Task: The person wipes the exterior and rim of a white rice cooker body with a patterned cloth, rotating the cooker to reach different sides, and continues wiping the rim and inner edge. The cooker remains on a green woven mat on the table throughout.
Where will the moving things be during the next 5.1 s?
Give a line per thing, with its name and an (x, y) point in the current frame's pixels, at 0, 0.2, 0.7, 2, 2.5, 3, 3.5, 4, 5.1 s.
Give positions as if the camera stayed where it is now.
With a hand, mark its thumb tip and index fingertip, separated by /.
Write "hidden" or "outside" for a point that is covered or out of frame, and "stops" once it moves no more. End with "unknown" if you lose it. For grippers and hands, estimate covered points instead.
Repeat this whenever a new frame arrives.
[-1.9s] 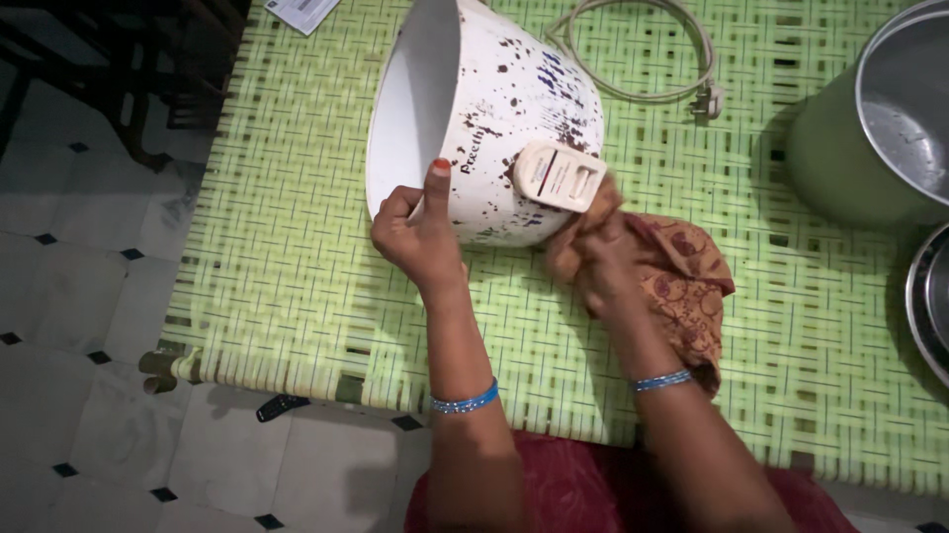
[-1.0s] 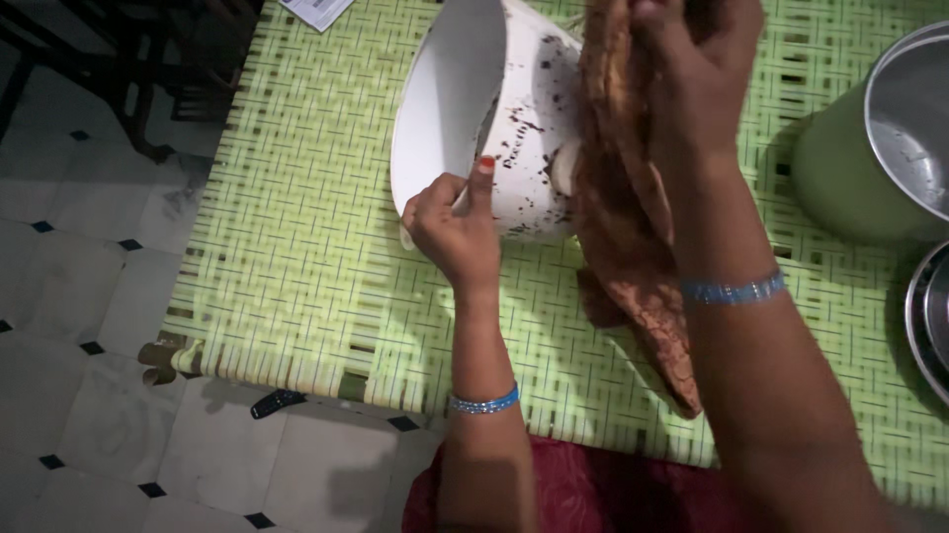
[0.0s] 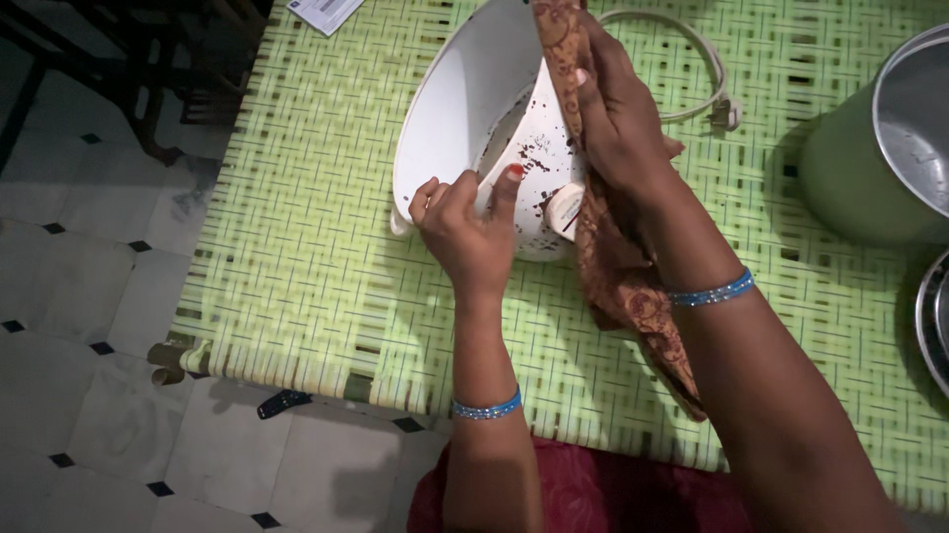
white rice cooker body: (501, 130) (505, 136) (535, 160) (532, 160) (541, 168) (537, 166) (545, 162) (547, 165) (536, 155)
brown patterned cloth: (615, 244) (613, 247) (639, 265) (648, 242) (632, 251) (642, 250) (645, 250) (641, 265) (667, 276)
left hand: (522, 169)/(490, 202) (514, 172)/(488, 196) (538, 166)/(511, 188) (494, 170)/(500, 185) (500, 159)/(475, 201) (511, 165)/(478, 203) (501, 162)/(473, 205) (466, 162)/(453, 207) (532, 167)/(476, 169)
right hand: (580, 75)/(585, 16) (588, 81)/(599, 17) (616, 90)/(604, 23) (551, 222)/(523, 161) (609, 133)/(594, 77) (631, 121)/(623, 74) (570, 248)/(556, 212) (662, 157)/(658, 114) (645, 183)/(638, 133)

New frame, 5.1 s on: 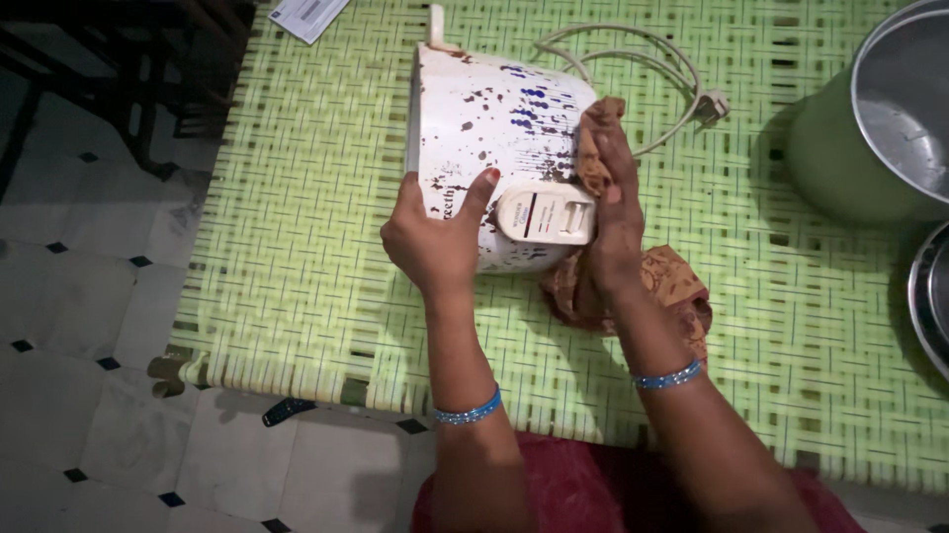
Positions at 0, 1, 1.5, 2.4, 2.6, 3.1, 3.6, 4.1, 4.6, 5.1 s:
white rice cooker body: (501, 160) (484, 162) (483, 164) (483, 162) (493, 162) (492, 160) (496, 171) (498, 186) (505, 195) (511, 197)
brown patterned cloth: (641, 274) (629, 263) (648, 280) (640, 274) (633, 273) (602, 170) (586, 208) (600, 257) (613, 228) (592, 251)
left hand: (496, 172)/(442, 178) (451, 166)/(425, 173) (450, 168)/(422, 177) (453, 165)/(425, 175) (462, 168)/(431, 175) (467, 181)/(438, 183) (427, 172)/(413, 186) (443, 169)/(411, 187) (476, 176)/(432, 192) (485, 168)/(448, 191)
right hand: (611, 181)/(603, 130) (615, 190)/(627, 156) (579, 213)/(582, 174) (573, 206)/(588, 172) (597, 235)/(597, 223) (610, 128)/(621, 90) (546, 188)/(547, 111) (503, 280)/(494, 210) (566, 78)/(569, 68) (546, 121)/(542, 70)

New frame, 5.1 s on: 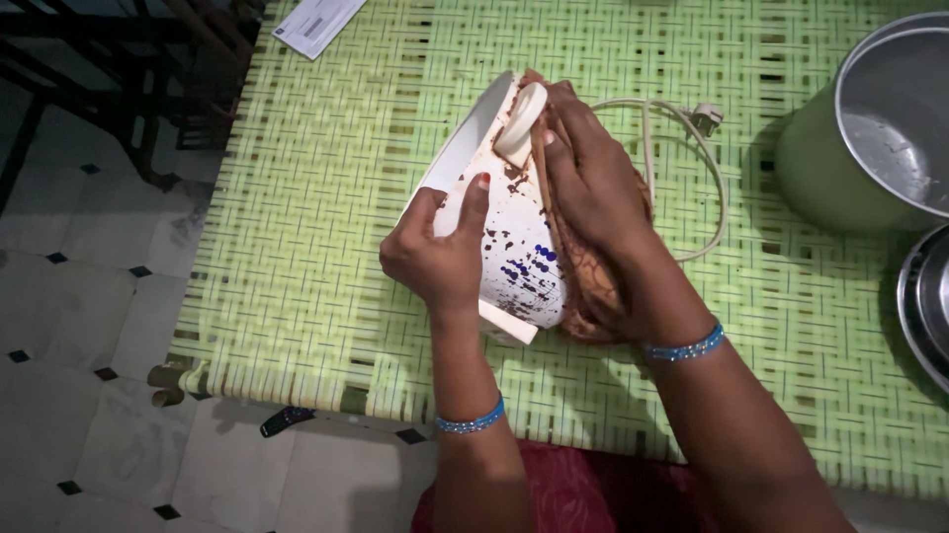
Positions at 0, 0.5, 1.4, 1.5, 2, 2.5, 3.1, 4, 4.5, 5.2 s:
white rice cooker body: (512, 207) (519, 202) (512, 201) (512, 201) (510, 212) (504, 206) (502, 210) (507, 193) (496, 186) (495, 179)
brown patterned cloth: (590, 259) (603, 251) (587, 262) (593, 261) (601, 247) (617, 243) (588, 272) (623, 287) (592, 284) (597, 281)
left hand: (486, 179)/(450, 201) (454, 171)/(448, 197) (467, 185)/(438, 233) (455, 187)/(435, 227) (468, 201)/(433, 239) (474, 204)/(434, 238) (522, 208)/(442, 176) (534, 201)/(470, 222) (550, 208)/(471, 239) (530, 194)/(464, 237)
right hand: (545, 135)/(541, 86) (484, 207)/(507, 138) (583, 184)/(589, 127) (592, 159)/(595, 118) (550, 106)/(525, 53) (587, 85)/(575, 88) (586, 110)/(590, 84) (534, 253)/(565, 182) (599, 162)/(610, 121) (617, 152)/(620, 141)

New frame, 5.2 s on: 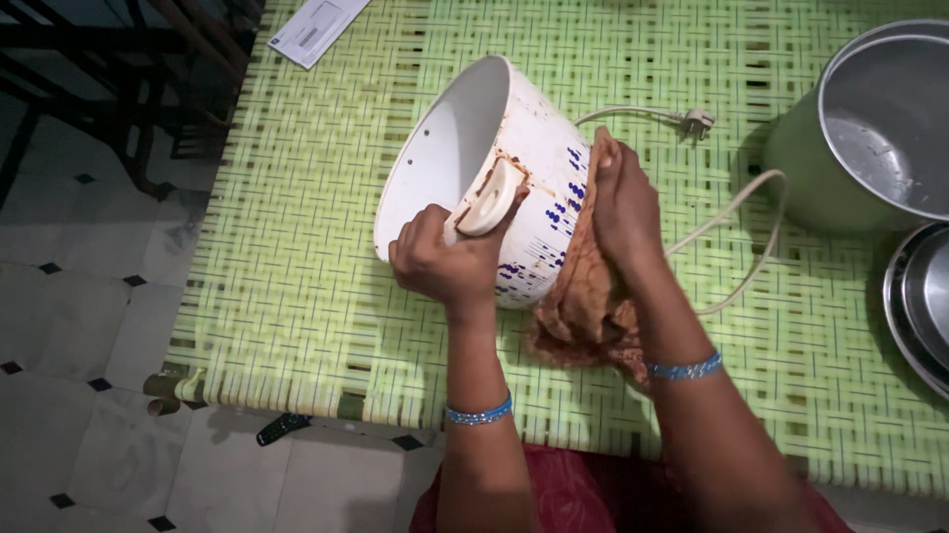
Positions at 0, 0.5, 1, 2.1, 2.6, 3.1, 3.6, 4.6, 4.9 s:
white rice cooker body: (489, 181) (487, 178) (485, 178) (514, 158) (527, 153) (548, 174) stops
brown patterned cloth: (589, 281) (618, 296) (611, 251) (611, 310) (650, 296) (653, 308) (642, 307) stops
left hand: (524, 195)/(460, 237) (516, 191)/(457, 233) (542, 197)/(473, 235) (588, 239)/(559, 217) (580, 240)/(582, 225) (631, 249)/(628, 228) (608, 263)/(579, 251) (517, 247)/(505, 204) (552, 247)/(550, 252)
right hand: (607, 155)/(610, 145) (540, 261)/(559, 210) (564, 66)/(555, 56) (600, 245)/(622, 192) (707, 247)/(715, 199) (650, 265)/(680, 196) (636, 260)/(668, 206) (651, 249)/(667, 240) (646, 263)/(653, 252)

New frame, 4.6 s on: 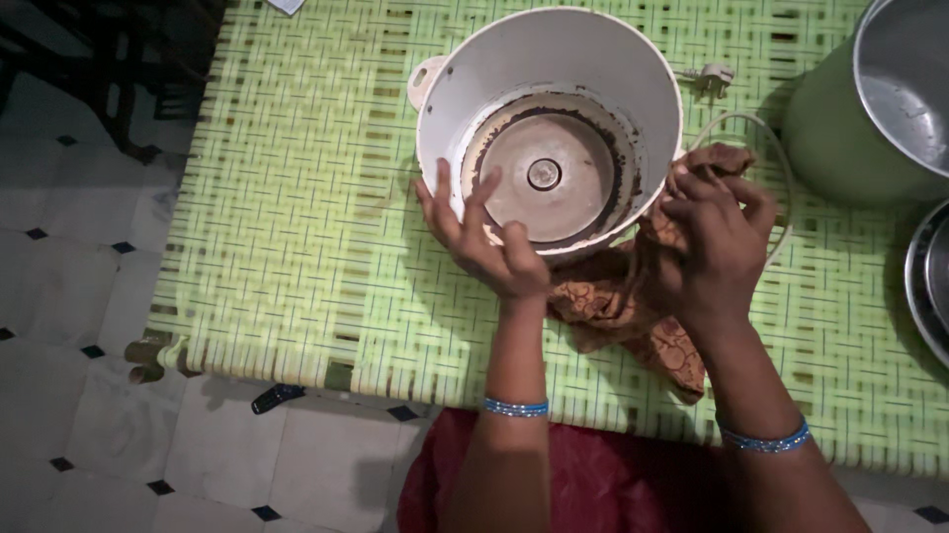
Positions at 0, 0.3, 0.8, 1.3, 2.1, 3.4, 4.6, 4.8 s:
brown patterned cloth: (641, 289) (643, 289) (642, 279) (644, 292) (624, 274) (639, 268) stops
left hand: (510, 220)/(497, 173) (548, 221)/(546, 226) (536, 198)/(529, 233) (532, 196)/(532, 235) (533, 193)/(536, 230) (536, 191)/(542, 231) (539, 194)/(545, 216) (544, 227)/(540, 235)
right hand: (655, 222)/(673, 212) (649, 238)/(657, 225) (670, 237)/(722, 183) (574, 265)/(609, 218) (657, 214)/(692, 172) (654, 201)/(684, 150) (576, 256)/(577, 215) (567, 261)/(563, 223)

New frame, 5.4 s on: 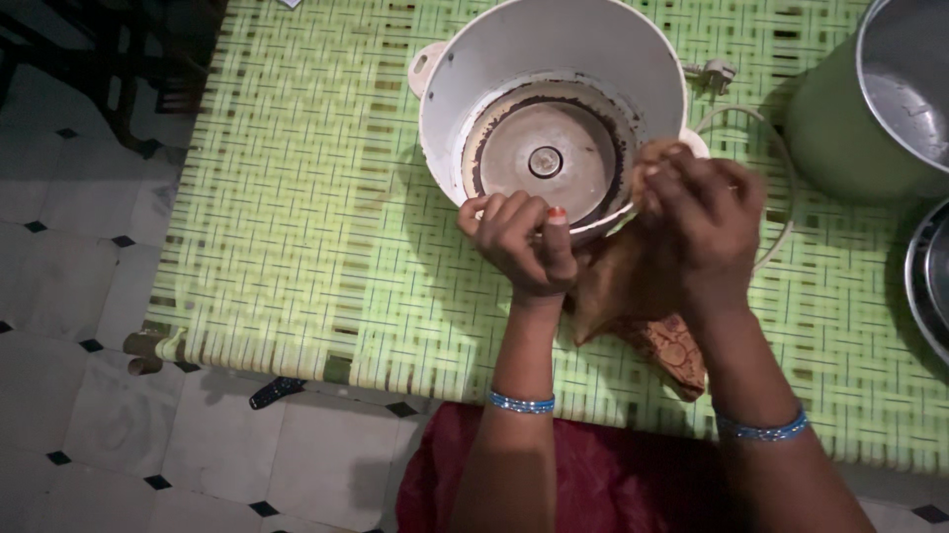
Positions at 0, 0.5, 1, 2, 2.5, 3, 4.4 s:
brown patterned cloth: (645, 281) (652, 276) (650, 277) (641, 287) (638, 268) (644, 262) (641, 282)
right hand: (662, 203)/(661, 176) (648, 215)/(694, 153) (660, 205)/(673, 170) (638, 238)/(643, 224) (625, 222)/(644, 159) (576, 277)/(560, 228) (654, 215)/(654, 196)

